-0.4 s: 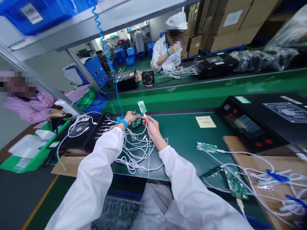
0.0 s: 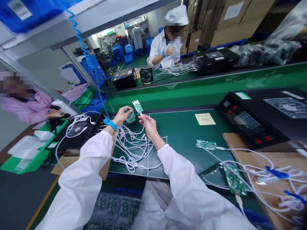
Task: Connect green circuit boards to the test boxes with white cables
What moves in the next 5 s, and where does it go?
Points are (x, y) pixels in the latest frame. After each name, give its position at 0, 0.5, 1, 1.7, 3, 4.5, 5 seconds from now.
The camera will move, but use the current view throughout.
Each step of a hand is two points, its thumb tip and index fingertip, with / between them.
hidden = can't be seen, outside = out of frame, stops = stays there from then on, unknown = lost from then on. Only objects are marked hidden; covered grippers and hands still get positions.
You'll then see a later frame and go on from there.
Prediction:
bunch of green circuit boards: (130, 117) (129, 117) (128, 118) (125, 116) (135, 116) stops
green circuit board: (138, 107) (134, 107) (134, 108) (131, 107) (140, 111) stops
left hand: (134, 110)/(133, 109) (135, 106)/(134, 110) (137, 108)/(133, 112) (132, 105)/(130, 109) (140, 111)/(138, 115) (141, 115)/(141, 116) (141, 116)/(141, 116)
right hand: (141, 115)/(140, 115) (138, 114)/(137, 116) (138, 115)/(138, 118) (136, 114)/(136, 117) (152, 126)/(150, 125) (143, 115)/(142, 114) (141, 114)/(139, 114)

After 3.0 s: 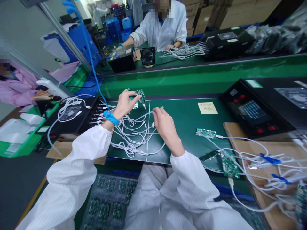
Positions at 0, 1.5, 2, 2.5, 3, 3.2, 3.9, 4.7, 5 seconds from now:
bunch of green circuit boards: (135, 101) (137, 99) (136, 99) (131, 101) (112, 113) (117, 113) (133, 113) (138, 106) (138, 109)
green circuit board: (141, 96) (143, 97) (142, 98) hidden hidden hidden (139, 105) hidden hidden
white test cable: (144, 115) (140, 119) (139, 120) (138, 118) (136, 115) (135, 113) (138, 122) hidden hidden
left hand: (141, 96)/(138, 100) (142, 100)/(142, 101) (141, 101)/(142, 102) (135, 100)/(137, 101) (118, 96)/(120, 101) (121, 97)/(124, 102) (136, 99)/(138, 104) (127, 95)/(123, 91) (137, 95)/(140, 101)
right hand: (154, 113)/(151, 112) (145, 99)/(143, 99) (143, 98)/(140, 99) (136, 95)/(135, 97) (134, 98)/(134, 99) (134, 99)/(136, 103) (138, 112)/(136, 120) (144, 109)/(146, 109) (134, 110)/(136, 113)

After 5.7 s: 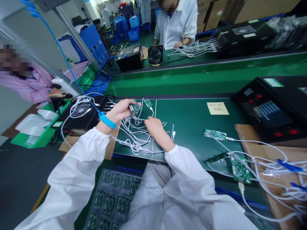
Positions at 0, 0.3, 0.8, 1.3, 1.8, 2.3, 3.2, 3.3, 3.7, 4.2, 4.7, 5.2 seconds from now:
bunch of green circuit boards: (135, 109) (137, 106) (137, 97) (136, 97) (136, 98) (135, 98) (138, 101) (139, 102) (139, 101) (145, 106) stops
green circuit board: hidden hidden (139, 107) (139, 108) (139, 107) (145, 105) (147, 106) (147, 106) (148, 105) (151, 106) stops
white test cable: (139, 129) (139, 126) (136, 126) (136, 126) (136, 126) (139, 124) (140, 124) (141, 124) (141, 124) (145, 124) stops
left hand: (137, 104)/(135, 98) (140, 101)/(139, 97) (143, 93)/(141, 90) (142, 93)/(140, 91) (141, 90)/(140, 91) (146, 99)/(140, 100) (149, 103)/(143, 103) (149, 103)/(143, 104) (149, 102)/(145, 102) (152, 108)/(149, 107) (153, 107)/(152, 105) (153, 108)/(152, 105)
right hand: (150, 124)/(146, 126) (148, 123)/(143, 122) (140, 116)/(140, 116) (140, 116)/(139, 116) (140, 117)/(139, 116) (143, 114)/(143, 113) (145, 115)/(144, 115) (148, 121)/(148, 118) (165, 141)/(159, 140) (152, 113)/(152, 110) (157, 107)/(154, 105) (158, 106)/(156, 106)

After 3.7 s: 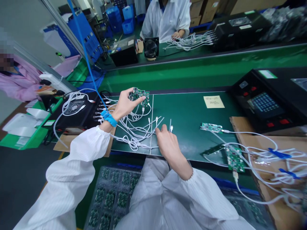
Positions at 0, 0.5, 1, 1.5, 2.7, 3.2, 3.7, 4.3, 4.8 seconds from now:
bunch of green circuit boards: (136, 95) (141, 100) (143, 99) (142, 99) hidden (147, 117) (147, 114) (150, 117) (145, 113)
green circuit board: (144, 100) (148, 100) (149, 98) (149, 98) hidden (151, 111) (155, 109) stops
left hand: (146, 96)/(141, 96) (149, 103)/(146, 101) (150, 102)/(149, 100) (150, 102)/(149, 99) unknown
right hand: (162, 135)/(157, 135) (149, 108)/(149, 105) (154, 101)/(152, 100) (155, 100)/(153, 100) (155, 99)/(155, 97) (156, 100)/(153, 103) (162, 106)/(161, 102) (166, 116)/(164, 114) (155, 132)/(152, 133)

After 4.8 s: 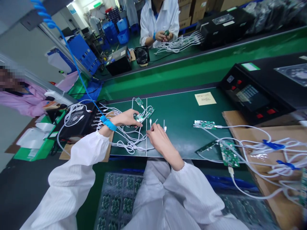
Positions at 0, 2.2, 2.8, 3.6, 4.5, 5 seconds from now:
bunch of green circuit boards: (138, 118) (138, 123) (146, 129) (145, 131) (146, 128) (144, 124)
white test cable: (146, 132) (145, 140) (146, 140) (145, 140) (145, 138) (145, 134)
left hand: (143, 128)/(141, 120) (139, 131)/(141, 122) (145, 140)/(147, 128) (141, 138)/(147, 131) (147, 135)/(145, 132) (148, 132)/(146, 125)
right hand: (150, 134)/(148, 135) (150, 138)/(148, 138) (153, 138)/(150, 138) (145, 139)/(144, 140) (150, 139)/(145, 138) (150, 140)/(147, 141)

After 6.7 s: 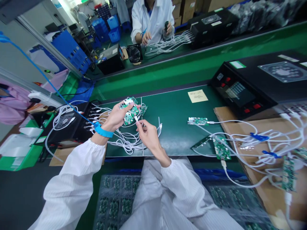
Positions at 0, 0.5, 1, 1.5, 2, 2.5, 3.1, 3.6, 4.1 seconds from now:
bunch of green circuit boards: (129, 110) (130, 109) (129, 108) (129, 110) (129, 108) (128, 117) (128, 121) stops
white test cable: (140, 132) (140, 132) (140, 131) (139, 133) (140, 133) (137, 135) (132, 136) stops
left hand: (136, 102)/(135, 102) (137, 101)/(135, 101) (138, 107)/(132, 107) (139, 112)/(131, 113) (137, 112)/(131, 113) (136, 116)/(136, 111) (133, 119)/(135, 116) stops
right hand: (137, 122)/(136, 125) (137, 122)/(136, 126) (138, 120)/(136, 122) (138, 122)/(136, 125) (139, 124)/(137, 124) (137, 120)/(138, 120) (136, 121)/(133, 119) (136, 120)/(133, 119) (134, 119)/(131, 117)

